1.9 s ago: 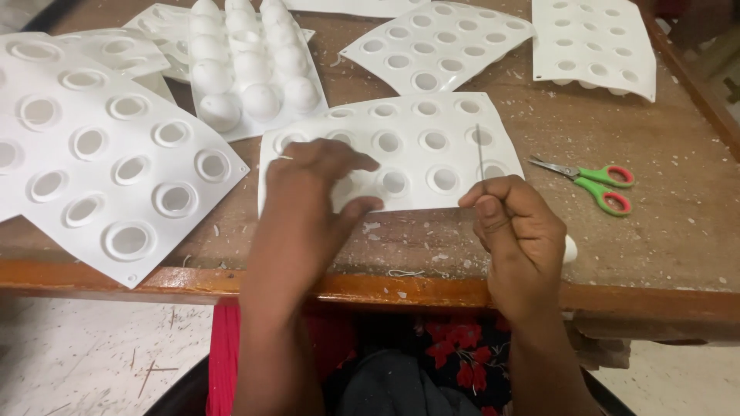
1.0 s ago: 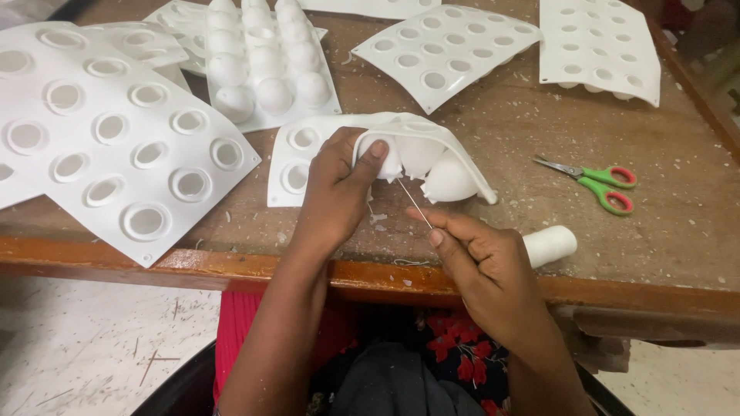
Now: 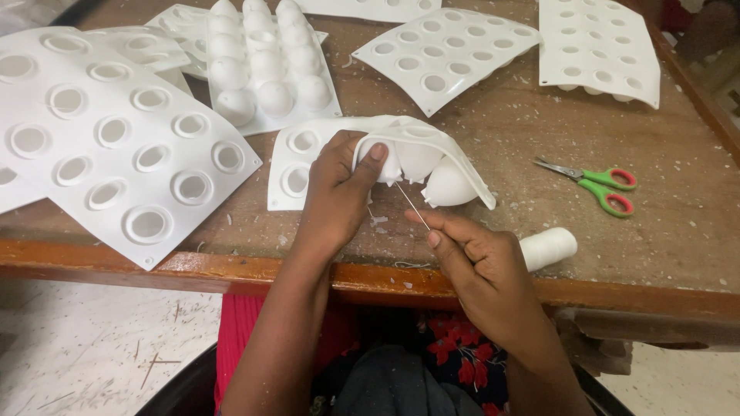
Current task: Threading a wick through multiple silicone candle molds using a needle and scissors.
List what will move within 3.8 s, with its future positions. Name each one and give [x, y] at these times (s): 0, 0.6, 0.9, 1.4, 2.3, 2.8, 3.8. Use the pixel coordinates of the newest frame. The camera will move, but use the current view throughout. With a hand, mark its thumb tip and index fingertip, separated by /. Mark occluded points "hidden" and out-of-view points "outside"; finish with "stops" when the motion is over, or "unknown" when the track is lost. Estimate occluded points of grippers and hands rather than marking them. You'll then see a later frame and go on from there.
long metal needle: [416, 209] [416, 208] [416, 209] [417, 210] [415, 188] [415, 186] [423, 201]
left hand: [382, 144]/[389, 151] [383, 144]/[390, 152] [383, 145]/[390, 153] [384, 145]/[391, 153] [390, 142]/[381, 140] [415, 175]/[388, 139] [405, 159]/[382, 147]
right hand: [432, 236]/[413, 214] [433, 237]/[414, 215] [433, 236]/[414, 214] [435, 236]/[414, 217] [423, 197]/[405, 191] [420, 192]/[408, 191] [439, 215]/[430, 215]

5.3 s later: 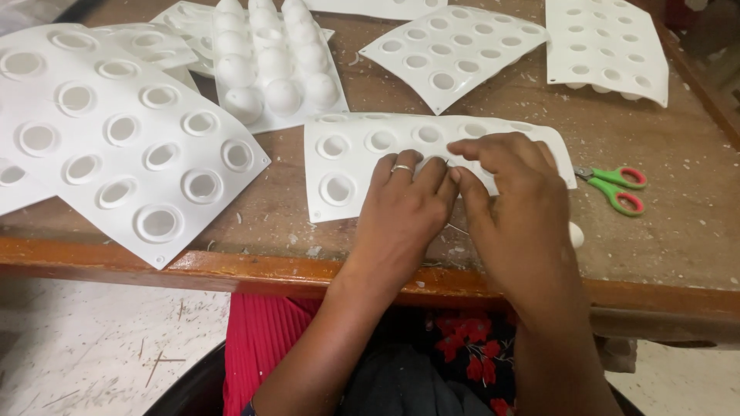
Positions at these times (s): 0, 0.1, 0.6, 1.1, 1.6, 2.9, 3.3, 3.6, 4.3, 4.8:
long metal needle: hidden [446, 162] [446, 171] [488, 149] [490, 213] hidden hidden [644, 234] stops
green and red scissors: [600, 179] [600, 179] [600, 179] [600, 179] [600, 179] [600, 179] [600, 179] [600, 179] [665, 166] [451, 281]
spool of white wick thread: [573, 236] [573, 236] [558, 239] hidden hidden [574, 247] stops
left hand: [432, 201]/[444, 174] [429, 200]/[444, 166] [429, 206]/[440, 176] [427, 206]/[435, 183] [418, 198]/[435, 170] [412, 197]/[429, 171] [413, 201]/[422, 179] [412, 200]/[421, 183] [461, 184]/[432, 178] [465, 162]/[452, 154]
right hand: [464, 160]/[463, 149] [462, 160]/[454, 149] [444, 158]/[448, 159] [517, 124]/[518, 130] [467, 212]/[471, 219] [472, 239]/[474, 215] [597, 215]/[586, 202] [626, 185]/[625, 171] [643, 186]/[635, 183] [476, 340]/[442, 350]

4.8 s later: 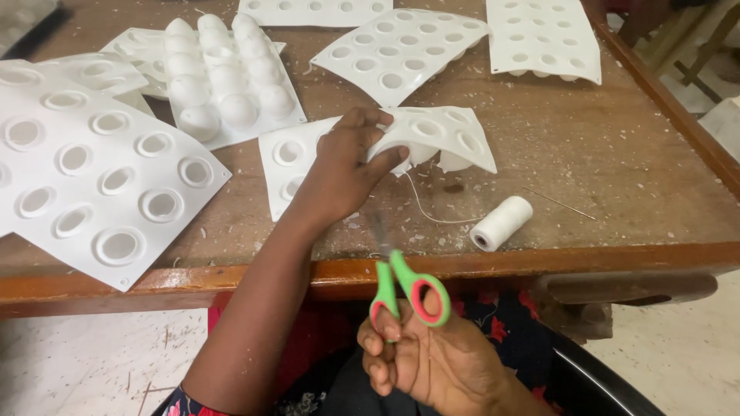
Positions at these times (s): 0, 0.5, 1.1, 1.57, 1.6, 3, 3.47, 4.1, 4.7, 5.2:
white silicone candle mold: [377, 148] [371, 148] [369, 147] [370, 149] [370, 149] [369, 166] [370, 165] [371, 162] [355, 150] [355, 150]
long metal needle: [560, 205] [560, 205] [560, 205] [560, 205] [560, 205] [560, 205] [560, 205] [558, 198] [440, 207] [365, 171]
green and red scissors: [390, 263] [414, 255] [393, 219] [392, 221] [392, 221] [573, 163] [546, 169] [534, 164] stops
spool of white wick thread: [501, 223] [501, 223] [501, 223] [501, 223] [501, 223] [501, 223] [501, 223] [501, 223] [505, 205] [507, 192]
left hand: [405, 154]/[395, 148] [397, 151]/[391, 151] [396, 148]/[391, 147] [397, 158]/[390, 149] [397, 159]/[390, 150] [404, 213]/[406, 208] [406, 212]/[406, 213] [424, 194]/[424, 177] [416, 239]/[425, 208] [349, 205]/[357, 202]
right hand: [420, 316]/[394, 332] [444, 298]/[405, 327] [420, 214]/[377, 266] [415, 217]/[383, 268] [414, 217]/[384, 268] [591, 182]/[607, 170] [578, 177]/[576, 174] [562, 208]/[571, 195] [434, 236]/[438, 223] [409, 193]/[412, 198]

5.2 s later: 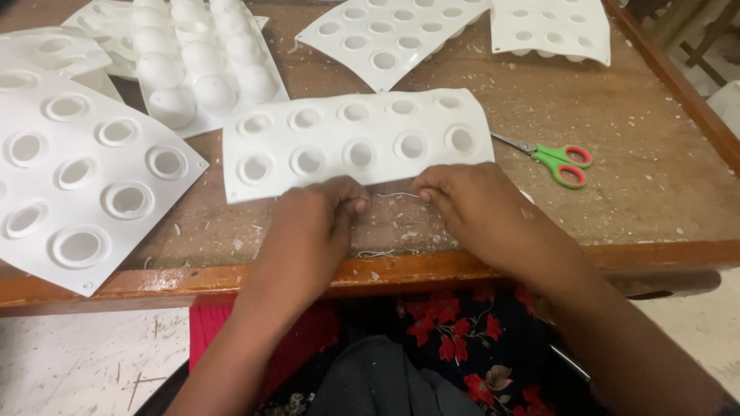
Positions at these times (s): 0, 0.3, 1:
long metal needle: [378, 179] [349, 161] [385, 138]
spool of white wick thread: [524, 199] [487, 247] [489, 221]
left hand: [353, 204]/[361, 200] [345, 167]/[345, 162] [389, 154]/[398, 161]
right hand: [417, 193]/[419, 197] [396, 207]/[396, 199] [422, 141]/[414, 145]

